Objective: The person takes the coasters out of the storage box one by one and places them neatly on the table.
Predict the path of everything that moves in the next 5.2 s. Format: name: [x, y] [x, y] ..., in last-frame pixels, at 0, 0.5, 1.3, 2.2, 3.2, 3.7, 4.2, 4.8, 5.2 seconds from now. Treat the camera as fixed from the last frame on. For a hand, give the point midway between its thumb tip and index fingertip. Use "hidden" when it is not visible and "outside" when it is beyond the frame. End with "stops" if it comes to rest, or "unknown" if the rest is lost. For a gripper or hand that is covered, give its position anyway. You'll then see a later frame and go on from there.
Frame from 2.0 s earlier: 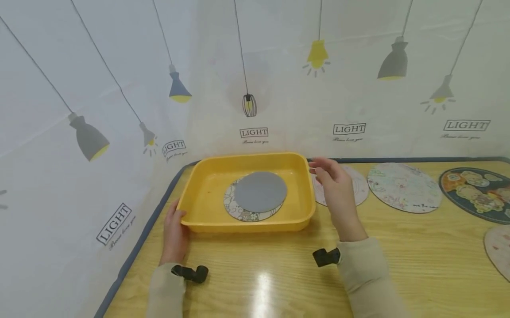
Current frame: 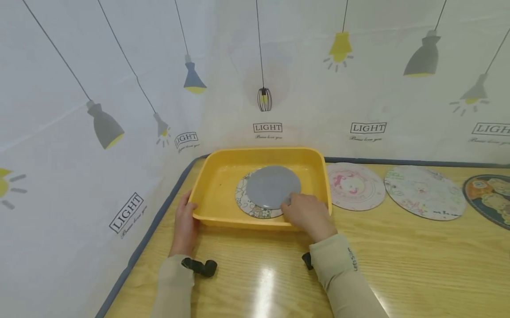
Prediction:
right hand: [286, 202] [281, 195] [278, 199] [274, 193] [275, 189] [273, 197] [273, 194] [274, 199] [273, 194]

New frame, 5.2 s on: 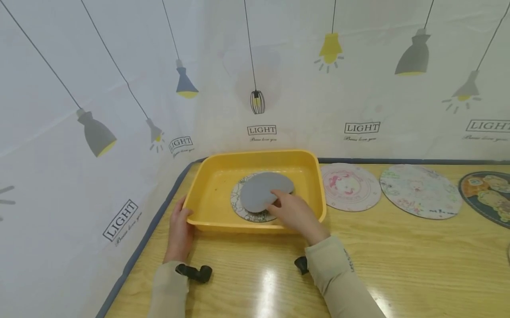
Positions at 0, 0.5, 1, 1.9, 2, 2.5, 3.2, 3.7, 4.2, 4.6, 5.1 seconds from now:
right hand: [268, 197] [270, 199] [273, 200] [275, 193] [275, 195] [275, 199] [277, 191] [273, 197] [275, 194] [277, 189] [278, 185]

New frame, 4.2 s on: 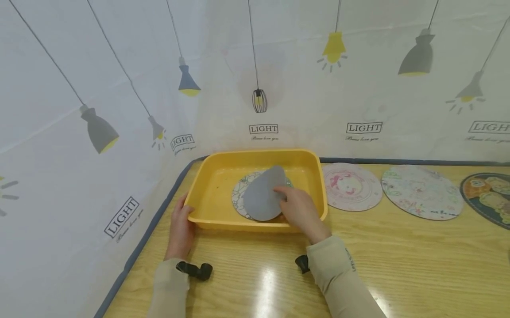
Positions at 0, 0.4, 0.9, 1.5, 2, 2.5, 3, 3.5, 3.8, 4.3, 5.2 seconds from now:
plain gray round coaster: [265, 194] [266, 191] [267, 188] [267, 186] [268, 184] [266, 182] [271, 188] [273, 194] [272, 195] [271, 182] [281, 173]
right hand: [277, 193] [278, 188] [279, 184] [279, 183] [280, 183] [282, 181] [285, 179] [284, 180] [284, 182] [289, 176] [303, 172]

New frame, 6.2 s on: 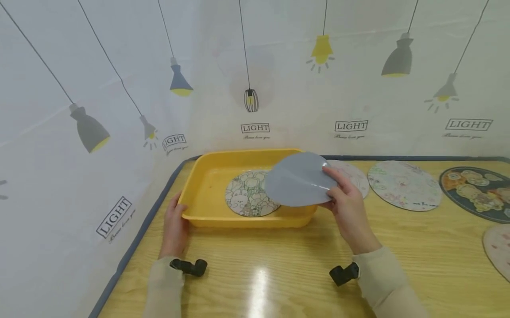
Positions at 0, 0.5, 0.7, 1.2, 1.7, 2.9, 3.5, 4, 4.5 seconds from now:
plain gray round coaster: [300, 179] [310, 184] [312, 186] [324, 191] [334, 188] [351, 196] [363, 205] [390, 214] [406, 222]
right hand: [323, 176] [332, 181] [335, 182] [345, 185] [354, 185] [371, 187] [381, 194] [409, 202] [424, 209]

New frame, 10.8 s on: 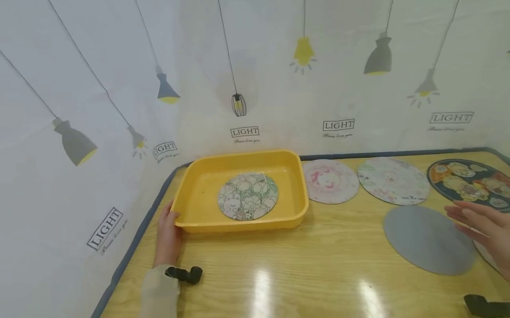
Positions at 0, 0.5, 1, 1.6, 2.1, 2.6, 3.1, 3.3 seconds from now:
right hand: [448, 205] [403, 190] [355, 185] [320, 186] [303, 191] [290, 192] [277, 191] [274, 190]

